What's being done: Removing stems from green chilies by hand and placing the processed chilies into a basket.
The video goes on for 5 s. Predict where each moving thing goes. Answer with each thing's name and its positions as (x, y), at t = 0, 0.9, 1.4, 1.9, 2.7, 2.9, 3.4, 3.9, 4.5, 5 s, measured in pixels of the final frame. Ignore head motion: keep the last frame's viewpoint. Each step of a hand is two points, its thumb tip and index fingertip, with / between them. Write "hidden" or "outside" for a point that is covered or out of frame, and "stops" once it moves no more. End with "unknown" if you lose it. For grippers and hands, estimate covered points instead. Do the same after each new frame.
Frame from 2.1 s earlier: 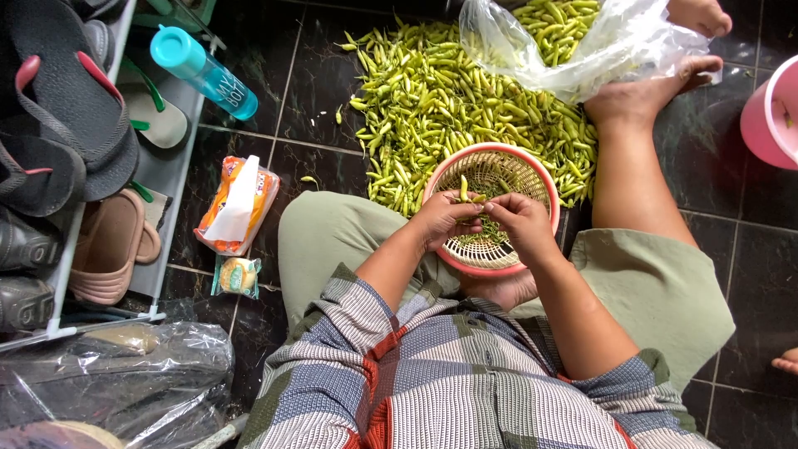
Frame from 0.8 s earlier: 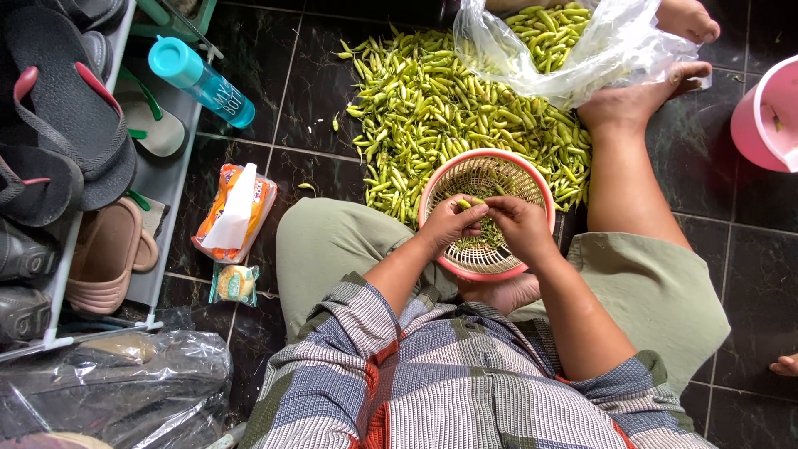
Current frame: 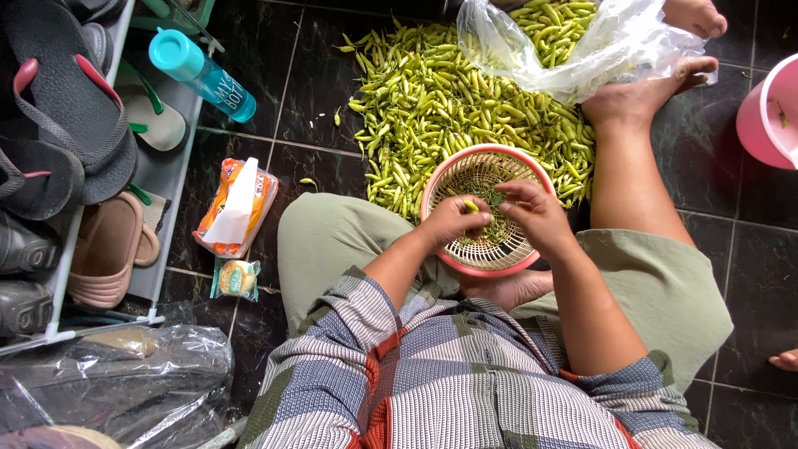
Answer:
handful of green chilies: (471, 208) (469, 205) (463, 205) (450, 190) (442, 202) (440, 201) (455, 211) (454, 210) (466, 214) (457, 205)
left hand: (491, 218)/(488, 210) (489, 202)/(478, 202) (481, 197)/(469, 201) (445, 170)/(443, 178) (431, 168)/(444, 166) (432, 176)/(447, 174) (449, 183)/(467, 185) (446, 181)/(466, 186) (479, 204)/(476, 203) (459, 189)/(468, 175)
right hand: (496, 210)/(495, 189) (491, 208)/(488, 194) (484, 210)/(488, 212) (512, 202)/(520, 204) (463, 197)/(468, 198) (483, 184)/(483, 179) (503, 197)/(501, 196) (498, 187)/(497, 167) (482, 197)/(485, 197) (504, 191)/(496, 181)

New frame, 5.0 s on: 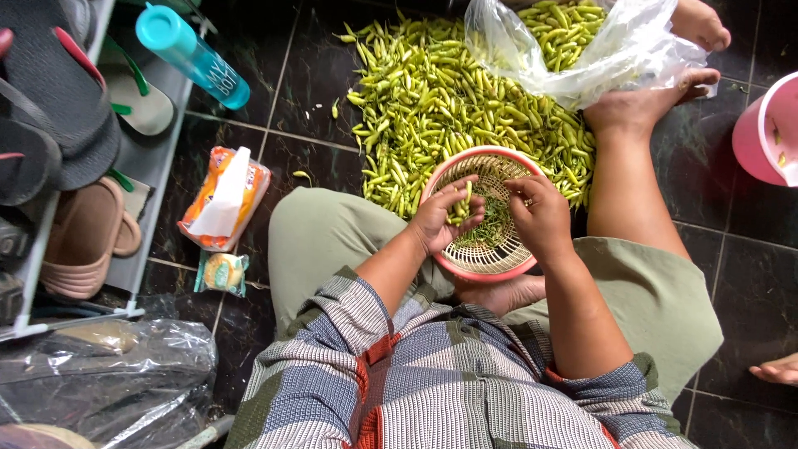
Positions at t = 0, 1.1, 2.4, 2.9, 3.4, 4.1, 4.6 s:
handful of green chilies: (461, 207) (464, 215) (472, 221) (471, 221) (475, 219) (461, 210) (464, 216)
left hand: (465, 190)/(473, 177) (470, 195)/(478, 190) (483, 208)/(492, 200) (462, 181)/(489, 206) (485, 212)/(484, 213) (457, 183)/(479, 177) (460, 196)/(481, 192)
right hand: (512, 196)/(505, 185) (503, 201)/(499, 199) (500, 203)/(498, 187) (480, 210)/(480, 202) (486, 207)/(489, 203) (503, 196)/(501, 188) (464, 229)/(453, 222)

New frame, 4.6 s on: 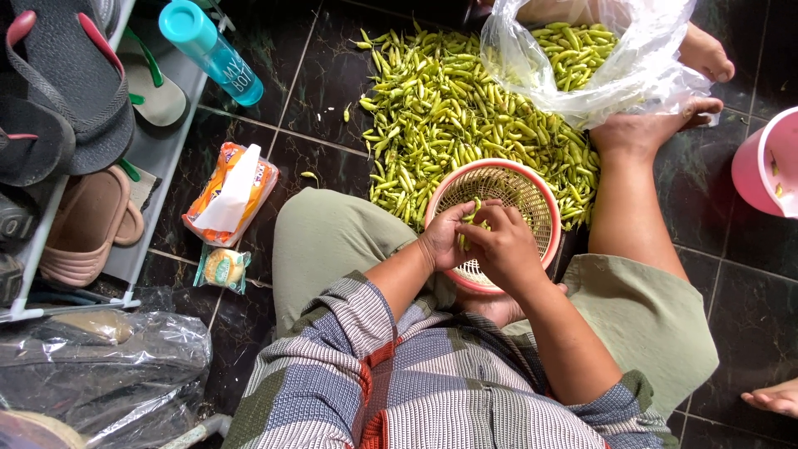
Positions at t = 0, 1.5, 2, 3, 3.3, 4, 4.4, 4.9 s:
handful of green chilies: hidden hidden hidden hidden hidden hidden (382, 121) (375, 143)
left hand: (465, 205)/(486, 203) (483, 208)/(482, 208) (459, 195)/(466, 195) outside/(526, 5) (368, 109)/(364, 105) (418, 109)/(406, 96) (400, 112)/(386, 111) (379, 125)/(371, 114)
right hand: (470, 238)/(460, 230) (501, 221)/(500, 217) (514, 209)/(509, 201) (550, 195)/(546, 191) (522, 205)/(520, 199) (504, 207)/(502, 205) (501, 214)/(502, 208) (496, 225)/(497, 215)

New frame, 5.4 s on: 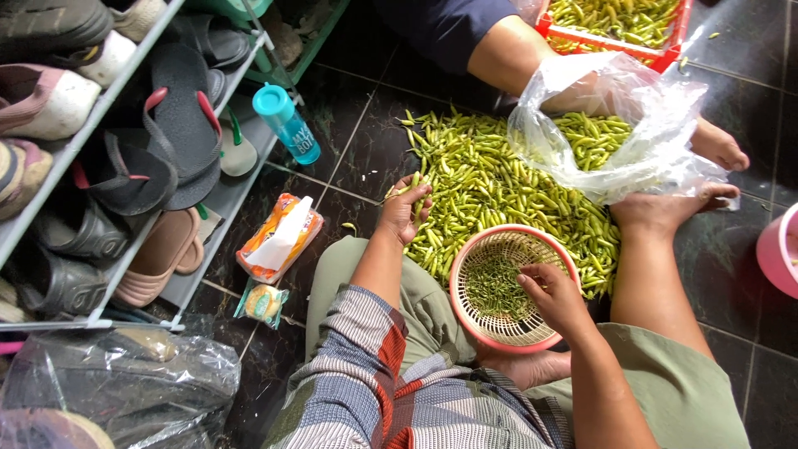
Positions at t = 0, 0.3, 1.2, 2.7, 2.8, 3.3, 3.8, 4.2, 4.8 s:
handful of green chilies: (414, 200) (456, 234) hidden (498, 270) (493, 264) (493, 261) (499, 288) (499, 284) (490, 274)
left hand: (424, 186)/(417, 178) (474, 228)/(469, 220) (495, 314)/(494, 310) (517, 284)/(509, 275) (512, 274)/(505, 269) (507, 260)/(502, 260) (502, 269)/(512, 273) (506, 271)/(511, 269) (497, 253)/(498, 254)
right hand: (522, 280)/(521, 271) (517, 271)/(515, 259) (495, 292)/(498, 287) (517, 275)/(515, 267) (518, 280)/(519, 269) (533, 270)/(527, 276) (523, 275)/(523, 276) (514, 277)/(517, 273) (531, 273)/(533, 261)

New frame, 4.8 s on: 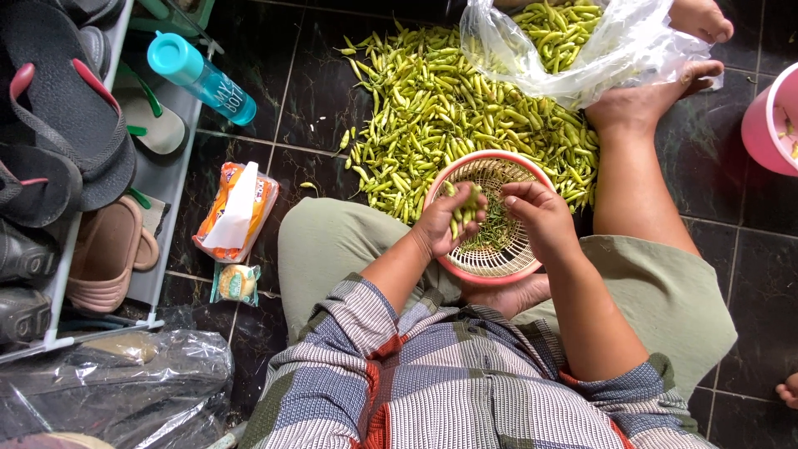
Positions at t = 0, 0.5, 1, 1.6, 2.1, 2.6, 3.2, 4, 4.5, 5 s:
handful of green chilies: (463, 210) (466, 207) (473, 212) (471, 211) (457, 197) (448, 199) (456, 206) (452, 211) (453, 207) (453, 202)
left hand: (467, 185)/(469, 186) (465, 192)/(467, 189) (482, 200)/(485, 195) (494, 221)/(493, 211) (456, 179)/(460, 177) (440, 173)/(449, 173) (457, 195)/(468, 197) (451, 191)/(461, 196) (453, 195)/(458, 201) (452, 182)/(465, 179)
right hand: (505, 201)/(506, 187) (461, 240)/(464, 227) (490, 208)/(496, 203) (503, 202)/(503, 206) (458, 226)/(463, 229) (462, 230)/(463, 232) (483, 215)/(490, 219) (488, 207)/(490, 207) (487, 218)/(488, 207) (500, 216)/(493, 211)

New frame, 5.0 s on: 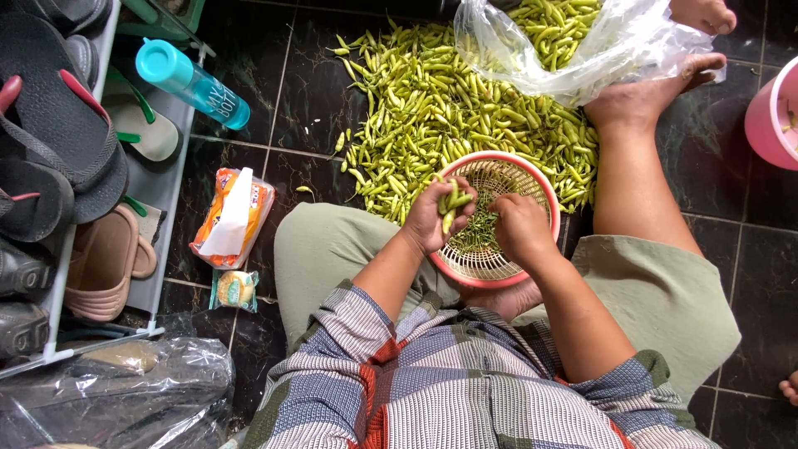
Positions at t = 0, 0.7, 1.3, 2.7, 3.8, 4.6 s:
handful of green chilies: hidden hidden hidden (429, 179) (464, 215) (471, 213)
left hand: (450, 185)/(463, 181) outside (364, 136)/(355, 130) (424, 159)/(428, 153) (473, 226)/(477, 214) (488, 222)/(482, 206)
right hand: (500, 217)/(493, 212) (515, 202)/(517, 196) (502, 208)/(501, 202) (486, 209)/(482, 196) (481, 220)/(478, 204) (488, 208)/(491, 202)

